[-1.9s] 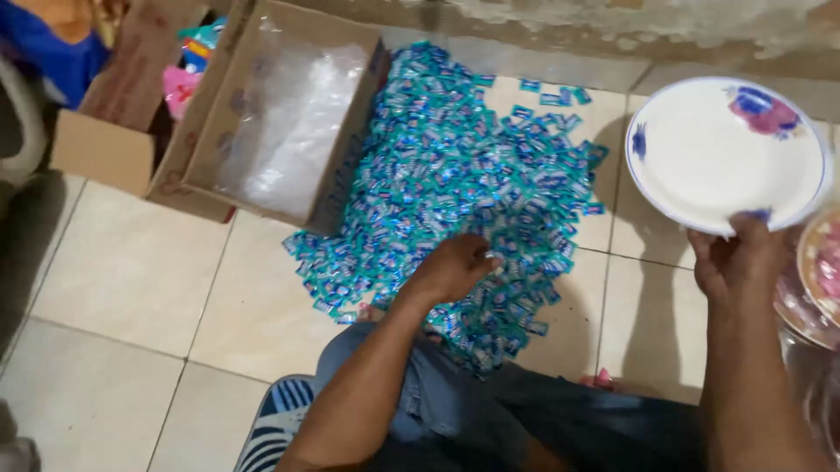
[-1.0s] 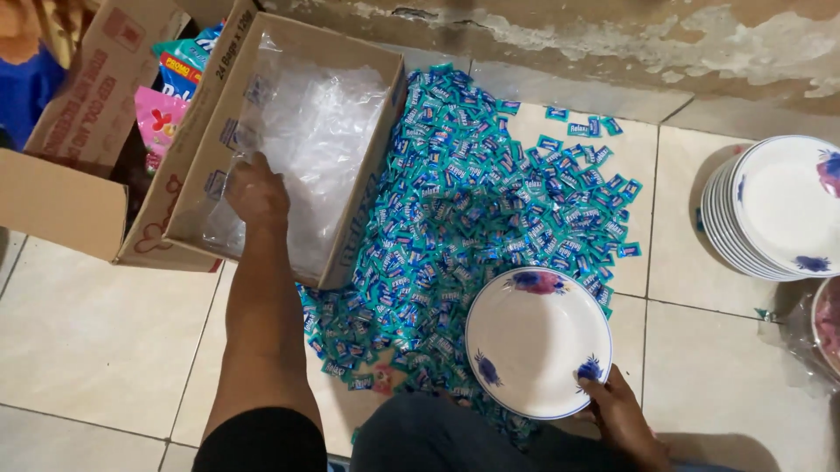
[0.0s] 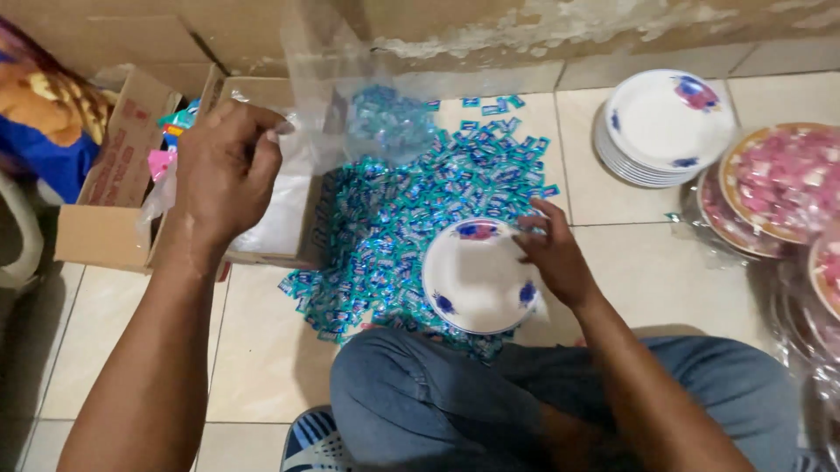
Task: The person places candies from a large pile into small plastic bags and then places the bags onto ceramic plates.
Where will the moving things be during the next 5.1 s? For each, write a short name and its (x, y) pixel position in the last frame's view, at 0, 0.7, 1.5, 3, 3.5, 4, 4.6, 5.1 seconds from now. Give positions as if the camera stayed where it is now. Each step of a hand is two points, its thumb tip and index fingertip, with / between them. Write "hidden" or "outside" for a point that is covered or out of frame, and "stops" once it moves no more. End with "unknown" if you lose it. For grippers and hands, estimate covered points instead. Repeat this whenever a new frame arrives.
white floral ceramic plate: (480, 275) (480, 275) (480, 275) (556, 316) (497, 343) (502, 337) (504, 310) (510, 301)
clear plastic bag: (335, 98) (492, 209) (471, 152) (450, 174) (478, 192) (489, 204) (468, 191) (659, 157)
left hand: (275, 134)/(284, 124) (400, 141)/(411, 133) (432, 208)/(427, 210) (408, 199)/(404, 207) (434, 233)/(428, 240) (429, 273)/(445, 270) (439, 329)/(442, 312) (464, 264)/(444, 245)
right hand: (518, 236)/(536, 203) (575, 270)/(572, 188) (520, 214)/(525, 199) (607, 289)/(616, 264) (525, 308)/(539, 262) (557, 311)/(554, 272) (572, 324)/(589, 290) (574, 293)/(583, 271)

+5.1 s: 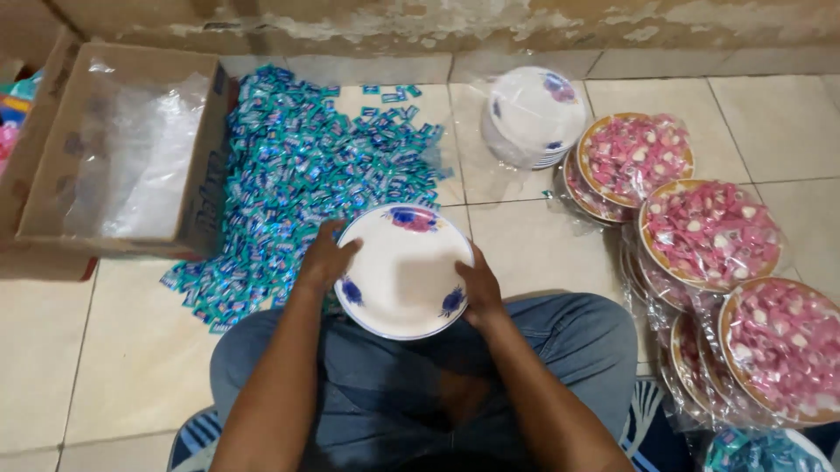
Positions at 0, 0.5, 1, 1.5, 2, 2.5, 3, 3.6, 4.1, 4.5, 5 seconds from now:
white floral ceramic plate: (404, 270) (400, 273) (420, 284) (420, 286) (405, 249) (417, 245) (416, 257) (406, 264) (397, 289) (402, 276) (393, 275)
clear plastic bag: (518, 131) (507, 138) (442, 149) (416, 161) (382, 150) (398, 150) (386, 168) (369, 164) (357, 164) (390, 165) (396, 172)
left hand: (361, 239)/(342, 223) (359, 234)/(352, 229) (380, 240)/(373, 233) (377, 237)/(362, 209) (339, 226)/(336, 221) (345, 230)/(342, 207) (335, 237)/(339, 233) (349, 246)/(349, 232) (310, 216)/(315, 216) (355, 251)/(338, 218) (338, 221)/(347, 214)
right hand: (458, 256)/(468, 238) (520, 195)/(523, 195) (487, 197)/(480, 200) (480, 224)/(477, 234) (455, 255)/(456, 232) (468, 255)/(474, 238) (468, 267)/(474, 251) (458, 276)/(463, 249) (456, 281)/(460, 250) (456, 273)/(465, 244) (447, 280)/(457, 249)

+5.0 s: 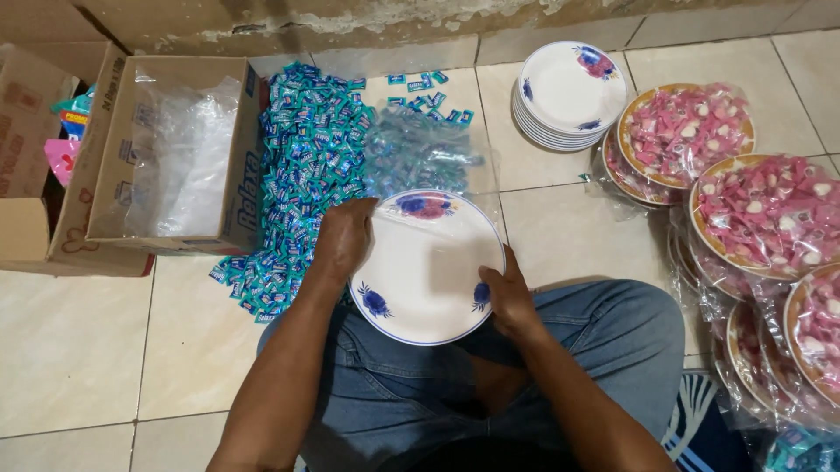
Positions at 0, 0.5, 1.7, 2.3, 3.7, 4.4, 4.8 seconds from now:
white floral ceramic plate: (427, 266) (425, 264) (438, 250) (459, 244) (440, 249) (416, 245) (406, 234)
clear plastic bag: (427, 164) (429, 172) (424, 148) (439, 149) (401, 159) (400, 179) (402, 174)
left hand: (371, 214)/(380, 207) (368, 207)/(365, 214) (376, 215)/(359, 201) (377, 232)/(383, 230) (374, 277)/(370, 263) (376, 266)/(352, 250) (362, 250)/(339, 241)
right hand: (482, 270)/(491, 239) (477, 269)/(490, 237) (494, 261)/(504, 232) (508, 259)/(523, 238) (495, 258)/(513, 239) (466, 242)/(494, 237) (469, 253)/(475, 261)

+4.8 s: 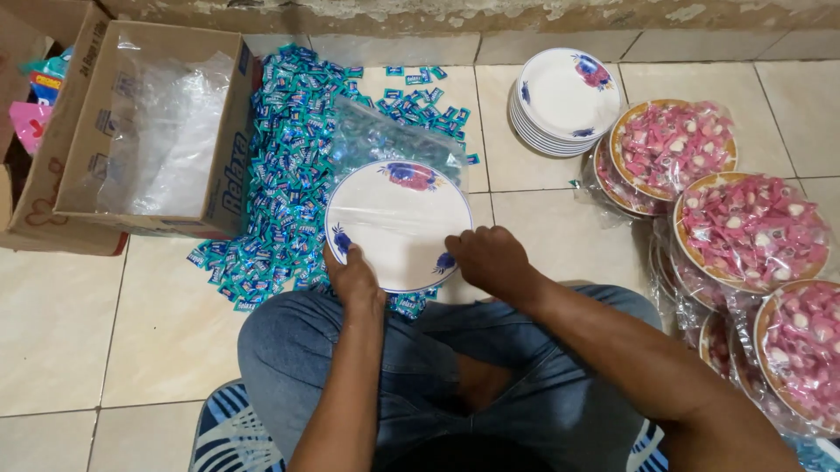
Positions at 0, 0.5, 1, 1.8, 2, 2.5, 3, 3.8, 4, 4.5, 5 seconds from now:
white floral ceramic plate: (399, 226) (383, 212) (428, 203) (442, 202) (441, 194) (424, 217) (426, 212) (429, 204) (432, 207) (439, 210) (417, 209)
clear plastic bag: (400, 164) (389, 171) (416, 161) (428, 155) (418, 146) (375, 159) (389, 163) (406, 164) (412, 169) (427, 182) (417, 198)
left hand: (354, 240)/(330, 229) (354, 241)/(320, 240) (389, 236)/(371, 229) (400, 265)/(397, 272) (378, 244)/(381, 233) (354, 222)/(366, 222) (370, 227)/(371, 229) (422, 236)/(388, 235) (382, 234)/(385, 258) (409, 272)/(403, 283) (465, 256)/(435, 201)
right hand: (463, 249)/(468, 257) (440, 264)/(442, 278) (458, 237)/(463, 230) (475, 241)/(489, 227) (479, 233)/(491, 217) (465, 244)/(475, 230) (461, 237)/(479, 229) (450, 237)/(453, 234) (452, 237)/(455, 235) (460, 241)/(473, 229) (436, 260)/(445, 229)

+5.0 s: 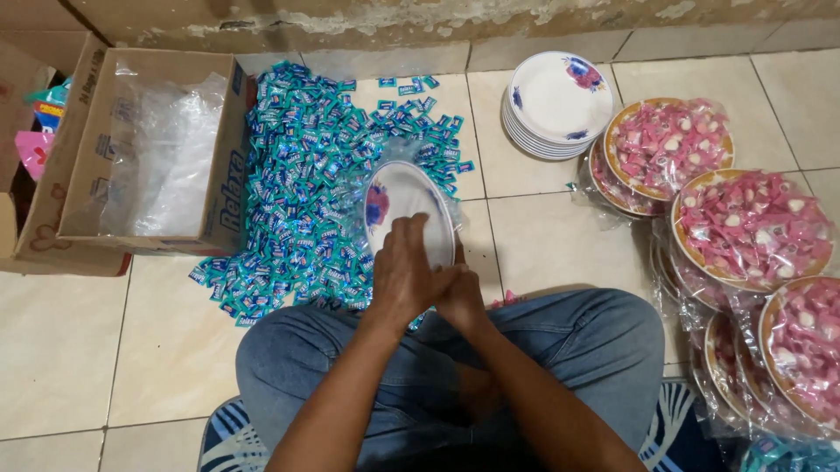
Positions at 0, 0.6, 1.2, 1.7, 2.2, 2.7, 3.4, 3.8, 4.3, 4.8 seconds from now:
white floral ceramic plate: (408, 223) (398, 242) (388, 238) (395, 239) (393, 235) (409, 214) (372, 227) (383, 215) (402, 222) (393, 226)
clear plastic bag: (407, 212) (392, 237) (387, 228) (401, 232) (402, 231) (422, 230) (391, 238) (388, 223) (405, 229) (400, 233)
left hand: (456, 269)/(425, 215) (461, 266)/(471, 254) (487, 280)/(492, 272) (489, 265)/(496, 267) (478, 252)/(468, 250) (489, 311)/(479, 257) (394, 271)/(388, 268) (365, 246)/(358, 237) (378, 244)/(381, 233) (380, 222)/(393, 230)
right hand: (428, 273)/(438, 241) (430, 282)/(442, 239) (461, 276)/(471, 245) (429, 264)/(443, 234) (418, 252)/(434, 229) (433, 219)/(448, 200) (396, 260)/(401, 230) (393, 269)/(396, 252) (420, 277)/(417, 266) (416, 268)/(411, 259)

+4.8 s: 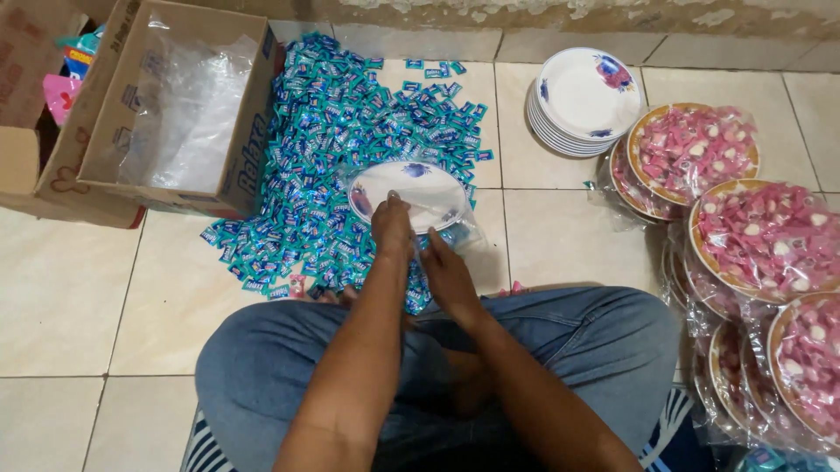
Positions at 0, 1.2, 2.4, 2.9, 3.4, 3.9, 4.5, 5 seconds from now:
white floral ceramic plate: (407, 199) (390, 189) (316, 161) (324, 176) stops
clear plastic bag: (413, 207) (391, 188) (322, 158) (335, 174) (328, 180) (341, 183) (370, 183) (370, 183)
left hand: (393, 195)/(406, 205) (355, 184)/(359, 177) (325, 160)/(319, 163) (335, 174)/(337, 183) (321, 175)/(325, 175) (341, 179)/(342, 185) (381, 198)/(367, 173) (373, 212)/(351, 199)
right hand: (428, 240)/(423, 233) (430, 182)/(432, 183) (354, 132)/(352, 137) (346, 201)/(346, 188) (400, 183)/(398, 161) (402, 214)/(396, 187) (446, 259)/(436, 228) (476, 244)/(466, 224)

